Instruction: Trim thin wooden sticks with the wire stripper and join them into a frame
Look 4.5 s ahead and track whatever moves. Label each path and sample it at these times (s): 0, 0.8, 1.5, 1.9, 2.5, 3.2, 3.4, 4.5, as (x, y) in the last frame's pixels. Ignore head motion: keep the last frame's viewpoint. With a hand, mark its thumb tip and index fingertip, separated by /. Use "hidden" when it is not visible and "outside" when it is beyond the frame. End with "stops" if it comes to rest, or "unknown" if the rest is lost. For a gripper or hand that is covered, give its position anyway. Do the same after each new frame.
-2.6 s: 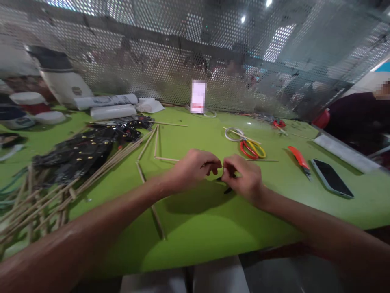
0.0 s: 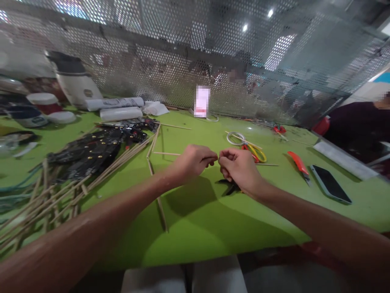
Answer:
left hand: (212, 158)/(216, 165) (213, 162)/(219, 165) (216, 165)/(220, 169) (213, 161)/(217, 167) (216, 162)/(220, 166) (217, 161)/(221, 164) (220, 162)/(223, 163) (219, 168)/(218, 171)
right hand: (217, 159)/(219, 161) (220, 164)/(221, 165) (223, 168)/(221, 169) (215, 160)/(222, 164) (222, 164)/(221, 165) (219, 161)/(225, 163) (221, 160)/(224, 160) (216, 167)/(227, 172)

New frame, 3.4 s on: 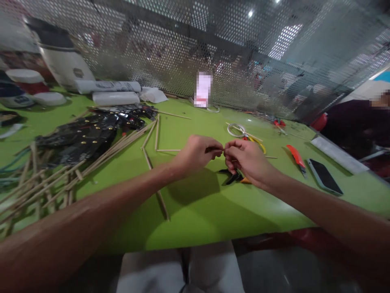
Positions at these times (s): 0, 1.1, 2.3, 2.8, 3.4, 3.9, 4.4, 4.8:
jointed chain of thin wooden sticks: (158, 116) (164, 116) (168, 116) (170, 115) (178, 113) (184, 116) stops
left hand: (222, 152)/(224, 153) (221, 158)/(220, 161) (219, 167)/(223, 169) (218, 162)/(220, 166) (218, 158)/(226, 160) (221, 161)/(228, 161) (222, 164)/(228, 164) (224, 164)/(229, 163)
right hand: (224, 150)/(226, 150) (218, 156)/(228, 162) (220, 169)/(224, 167) (239, 153)/(244, 156) (230, 166)/(229, 163) (233, 165)/(231, 163) (231, 166)/(229, 162) (229, 165)/(229, 161)

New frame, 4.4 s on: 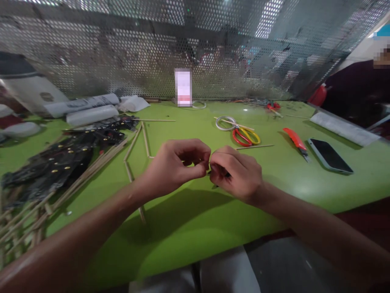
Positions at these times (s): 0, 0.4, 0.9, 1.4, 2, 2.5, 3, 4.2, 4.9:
jointed chain of thin wooden sticks: (142, 123) (140, 124) (141, 125) (142, 126) (141, 125) (141, 121) (142, 121) (151, 124) (154, 125)
left hand: (202, 167)/(209, 165) (204, 166)/(210, 164) (201, 164)/(206, 161) (201, 161)/(205, 160) (202, 162)/(205, 162) (206, 162)/(210, 162) (207, 162)/(209, 162) (208, 164)/(211, 163) (209, 164)/(210, 167)
right hand: (214, 167)/(208, 163) (211, 166)/(208, 162) (213, 160)/(209, 157) (211, 159)/(210, 158) (210, 160)/(210, 159) (210, 164)/(209, 162) (211, 162)/(211, 160) (221, 163)/(218, 164) (220, 163)/(217, 164)

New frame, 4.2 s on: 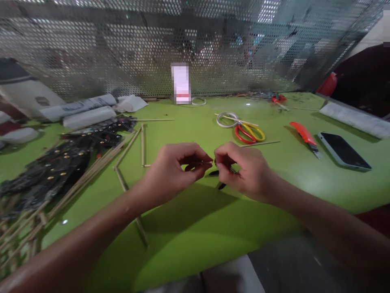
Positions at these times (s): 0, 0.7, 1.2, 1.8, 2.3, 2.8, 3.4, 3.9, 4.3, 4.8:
jointed chain of thin wooden sticks: (142, 125) (145, 126) (146, 127) (138, 124) (131, 123) (122, 112) (67, 123) (80, 141) stops
left hand: (208, 167)/(211, 165) (209, 166)/(210, 169) (205, 164)/(211, 168) (204, 163)/(208, 169) (202, 161)/(211, 166) (204, 160)/(210, 166) (206, 162)/(210, 170) (207, 167)/(212, 174) (210, 170)/(212, 176) (208, 168)/(212, 172)
right hand: (222, 165)/(219, 166) (221, 165)/(217, 167) (216, 165)/(218, 165) (215, 166)/(211, 165) (214, 161)/(213, 162) (210, 161)/(213, 166) (211, 162)/(218, 168) (216, 169)/(223, 172) (217, 171)/(223, 174) (215, 168)/(220, 174)

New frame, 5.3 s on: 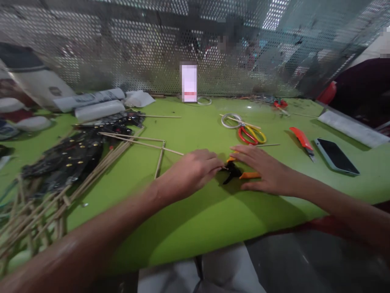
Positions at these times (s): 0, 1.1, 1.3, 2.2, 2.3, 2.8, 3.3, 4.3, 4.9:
jointed chain of thin wooden sticks: (102, 133) (115, 133) (124, 134) (132, 138) (132, 138) (135, 140) (138, 141) (145, 138) (146, 133)
black wire stripper with orange handles: (235, 171) (256, 177) (255, 180) (245, 179) (243, 177) (242, 175) (242, 175) (241, 174) (240, 172)
left hand: (219, 167)/(222, 167) (224, 181)/(230, 178) (220, 181)/(229, 180) (216, 176)/(221, 180) (215, 177)/(220, 181) (215, 177)/(219, 181) (216, 178)/(219, 183) (218, 172)/(220, 174) (215, 169)/(219, 171)
right hand: (241, 182)/(232, 154) (254, 184)/(253, 170) (253, 187)/(252, 172) (239, 189)/(240, 171) (238, 188)/(239, 169) (236, 182)/(242, 162) (237, 183)/(243, 164) (237, 180)/(242, 169) (236, 177)/(241, 166)

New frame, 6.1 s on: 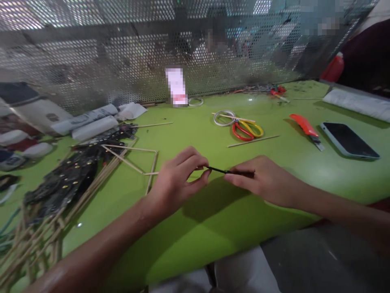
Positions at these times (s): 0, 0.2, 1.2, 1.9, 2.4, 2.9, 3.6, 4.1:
jointed chain of thin wooden sticks: (104, 146) (97, 144) (13, 150) (61, 163) (57, 160) (49, 159) (54, 157) (63, 155)
black wire stripper with orange handles: (235, 173) (237, 174) (194, 166) (250, 151) (246, 180) (259, 165) (231, 200) (231, 202)
left hand: (206, 169)/(211, 169) (205, 167)/(210, 168) (134, 244)/(138, 259) (222, 192)/(225, 188) (203, 192)/(203, 195) (199, 210)/(201, 213) (194, 211)/(198, 212) (195, 208)/(200, 209)
right hand: (225, 178)/(244, 188) (227, 178)/(240, 188) (193, 178)/(191, 166) (240, 159)/(238, 156) (238, 186)/(234, 173) (248, 169)/(248, 166) (227, 221)/(225, 187) (227, 225)/(225, 191)

